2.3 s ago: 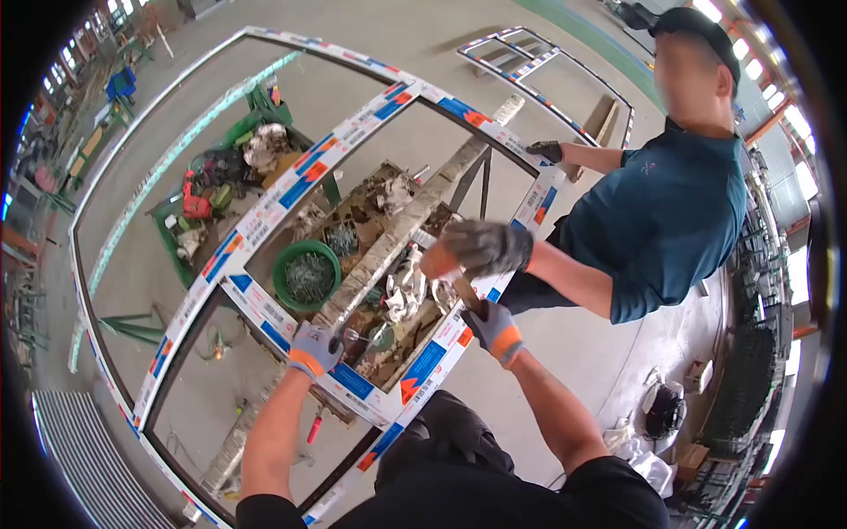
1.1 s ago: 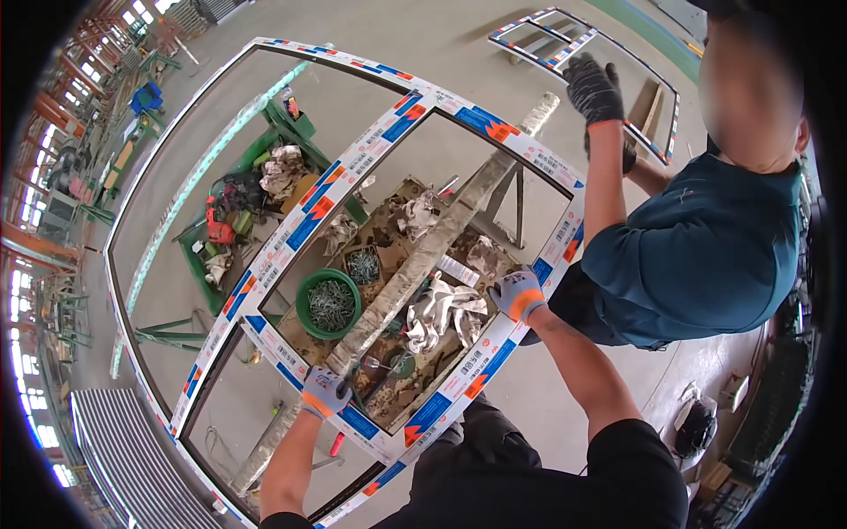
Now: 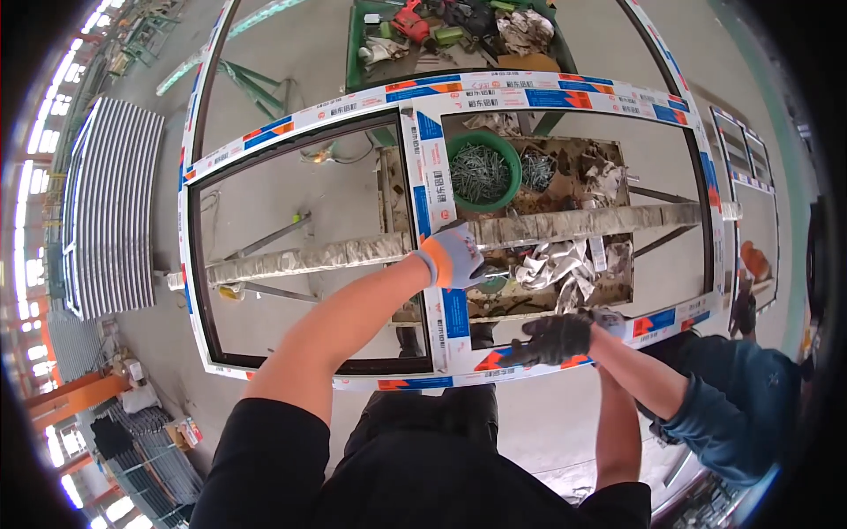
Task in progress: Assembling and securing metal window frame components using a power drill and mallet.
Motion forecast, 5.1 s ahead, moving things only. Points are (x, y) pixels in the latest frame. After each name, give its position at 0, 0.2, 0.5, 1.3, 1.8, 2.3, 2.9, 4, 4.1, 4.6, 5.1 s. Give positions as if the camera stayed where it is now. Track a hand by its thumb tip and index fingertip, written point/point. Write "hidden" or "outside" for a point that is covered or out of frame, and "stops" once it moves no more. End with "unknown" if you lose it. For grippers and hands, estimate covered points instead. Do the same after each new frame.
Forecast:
small taped metal window sash: (576, 225) (558, 225) (554, 221) (551, 230) (554, 234) (556, 235) (565, 240) hidden hidden hidden hidden
left hand: (478, 278)/(457, 269) (481, 271)/(462, 258) (476, 272)/(458, 260) (462, 275)/(458, 261) (463, 276)/(462, 263) (437, 263)/(437, 245) (461, 273)/(461, 252) (308, 331)/(307, 322) stops
right hand: (532, 327)/(510, 339) (482, 374)/(488, 373) (473, 367)/(458, 369) (504, 263)/(503, 254) (555, 212)/(558, 201) (577, 365)/(585, 365) (584, 296)/(591, 300) outside outside outside outside

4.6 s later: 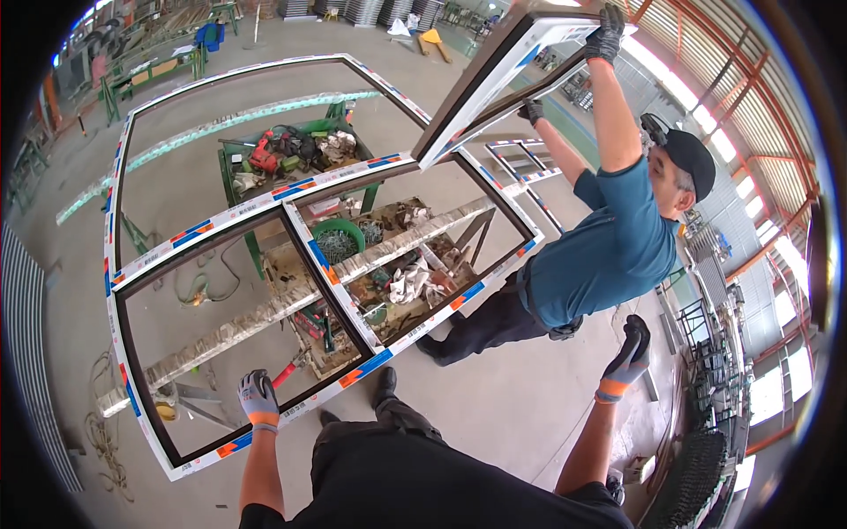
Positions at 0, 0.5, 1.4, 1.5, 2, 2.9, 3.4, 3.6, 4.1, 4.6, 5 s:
small taped metal window sash: (516, 79) (516, 79) (516, 79) (516, 79) (418, 209) (410, 211) (406, 214) (403, 215) (396, 221) (403, 222) (421, 199)
left hand: (266, 380)/(264, 374) (264, 379)/(263, 375) (258, 358)/(256, 349) (262, 353)/(259, 343) (375, 283)/(370, 271) (378, 284)/(362, 282) (369, 287)/(356, 287) (367, 290)/(354, 289) (370, 295)/(356, 292) (364, 293)/(354, 291) (363, 294)/(354, 292)
right hand: (637, 331)/(635, 318) (608, 316)/(604, 305) (482, 312)/(482, 297) (473, 309)/(474, 293) (422, 300)/(424, 292) (432, 299)/(439, 300) (422, 301)/(431, 302) (420, 302)/(429, 304) (420, 305)/(429, 307) (415, 306)/(424, 309) (415, 311)/(424, 315)

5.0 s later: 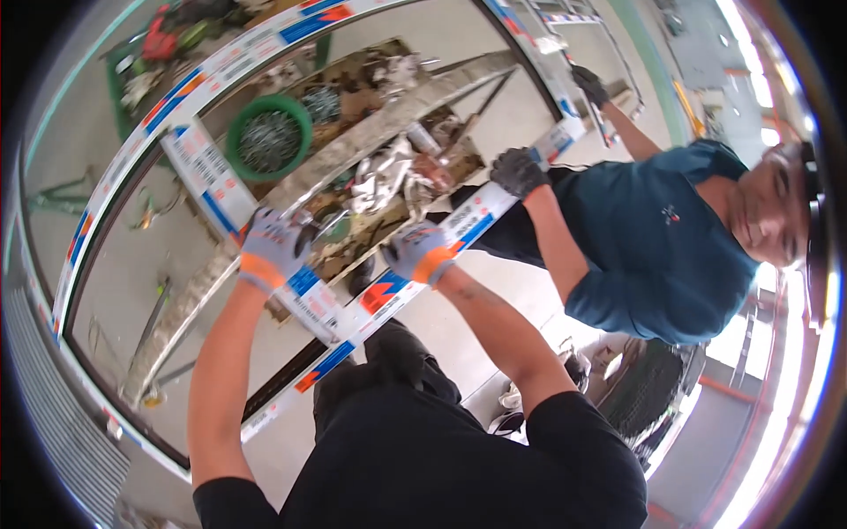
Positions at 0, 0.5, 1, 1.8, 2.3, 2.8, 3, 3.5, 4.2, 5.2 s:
orange mallet with wooden handle: (434, 172) (418, 160) (437, 180) (437, 186) (407, 316) (373, 328) (371, 330) (383, 317) (375, 323) (133, 11)
small taped metal window sash: (377, 152) (375, 113) (403, 72) (339, 164) (339, 171) (347, 204) (345, 205) (333, 198) (334, 196) (310, 130)
left hand: (305, 242)/(292, 240) (292, 259)/(279, 252) (298, 271)/(285, 259) (314, 231)/(296, 231) (318, 234)/(303, 231) (318, 230)/(298, 225) (319, 230)/(297, 223) (318, 230)/(299, 222) (322, 232)/(302, 226) (320, 243)/(301, 245)
right hand: (386, 250)/(401, 250) (422, 161)/(424, 161) (440, 159)/(441, 152) (476, 214)/(478, 203) (405, 360)/(416, 357) (384, 367)/(396, 352) (381, 366)/(393, 357) (394, 368)/(399, 362) (379, 356)/(390, 348) (181, 72)/(184, 62)

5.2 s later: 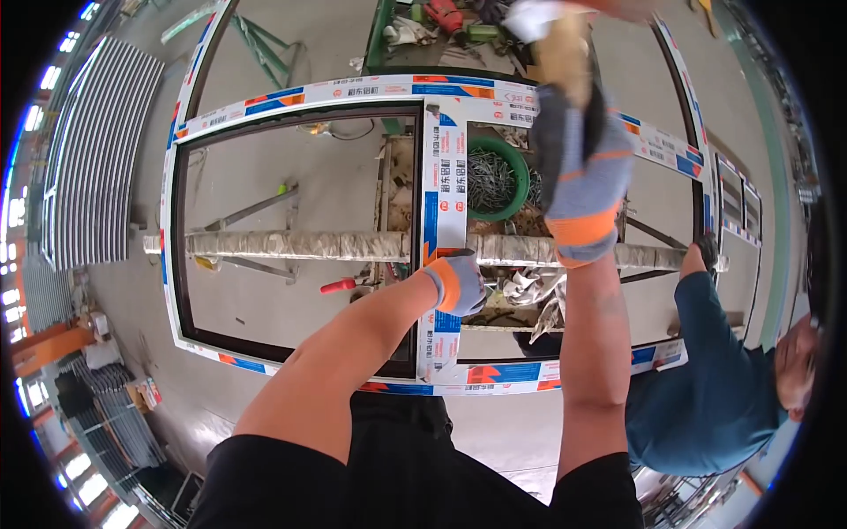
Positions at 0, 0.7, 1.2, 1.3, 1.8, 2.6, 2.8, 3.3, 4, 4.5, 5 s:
orange mallet with wooden handle: (569, 26) (469, 155) (501, 132) (486, 165) (458, 190) (453, 387) (480, 427) (499, 392) (500, 302) stops
small taped metal window sash: (569, 245) (585, 253) (583, 248) (582, 251) (572, 261) (564, 282) (569, 280) (552, 271) (567, 259) (576, 260) (576, 260)
left hand: (478, 303)/(463, 290) (480, 300)/(469, 293) (483, 302)/(469, 293) (485, 302)/(469, 292) (483, 300)/(475, 293) (485, 296)/(472, 276) (491, 294)/(478, 275) (483, 292)/(475, 271) (469, 303)/(461, 287) (481, 302)/(470, 288) (482, 300)/(472, 284)
right hand: (552, 123)/(552, 110) (490, 206)/(509, 198) (507, 197)/(521, 185) (500, 210)/(516, 198) (489, 248)/(506, 235) (451, 427)/(459, 425) (454, 439)/(460, 435) (482, 430)/(490, 431) (532, 279)/(545, 263) (545, 181)/(555, 166) (555, 180)/(558, 170)

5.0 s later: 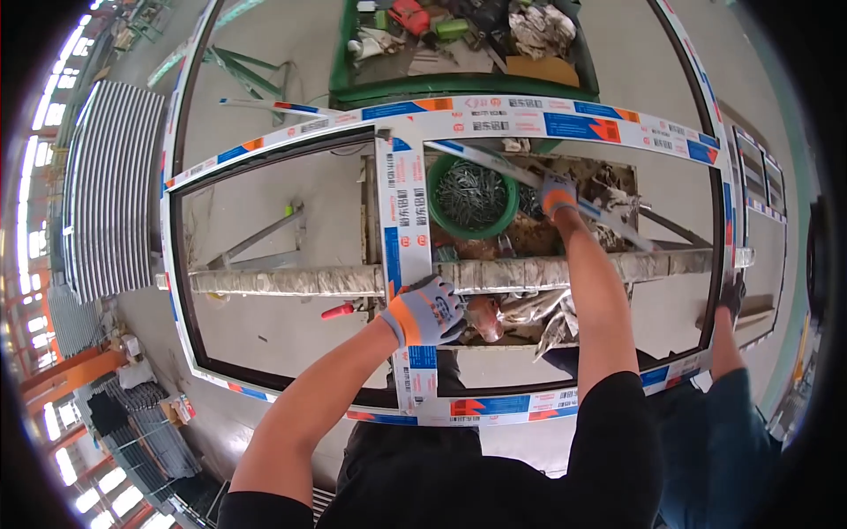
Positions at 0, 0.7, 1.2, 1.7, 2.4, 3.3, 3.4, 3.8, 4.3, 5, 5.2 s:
long thin taped metal strip: (457, 148) (449, 147) (350, 114) (344, 83) (365, 97) (361, 112) (356, 110) (380, 107) (375, 114) (335, 117) (343, 118)
left hand: (456, 328)/(445, 313) (362, 152)/(353, 127) (333, 117)/(329, 105) (264, 111)/(252, 112) (292, 119)/(285, 112) (261, 131)/(262, 134) (256, 131)/(256, 133) (256, 131)/(256, 131) (276, 130)/(271, 123) (226, 152)/(221, 151) (233, 145)/(234, 141)
right hand: (542, 180)/(543, 168) (528, 168)/(529, 160) (563, 183)/(563, 173) (549, 184)/(557, 157) (366, 108)/(388, 85) (390, 100)/(404, 98) (388, 102)/(399, 100) (318, 137)/(338, 109) (319, 136)/(343, 108) (327, 134)/(341, 101) (335, 127)/(353, 106)

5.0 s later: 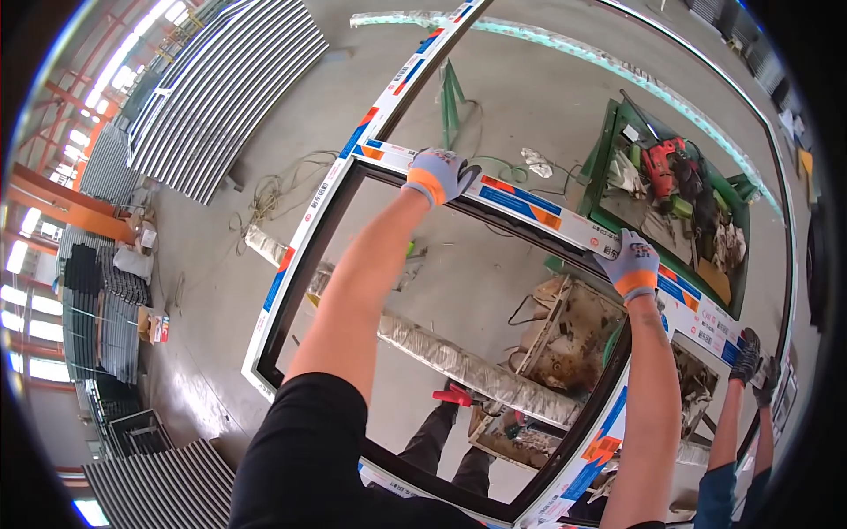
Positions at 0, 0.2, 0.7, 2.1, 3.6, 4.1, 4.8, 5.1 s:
long thin taped metal strip: (576, 222) (576, 226) (651, 244) stops
green and black cordless drill: hidden hidden (560, 445) (514, 432) outside outside outside outside
small bunch of screws: hidden hidden hidden hidden hidden (625, 342) (649, 347) (654, 412)
left hand: (471, 175)/(458, 167) (477, 173)/(472, 166) (460, 201)/(459, 175) (514, 402)/(512, 387) (654, 431)/(657, 414) (633, 334)/(629, 329) (649, 346)/(644, 339) (665, 409)/(662, 404)
right hand: (599, 254)/(623, 232) (608, 252)/(627, 243) (562, 497)/(583, 485) outside outside outside outside outside

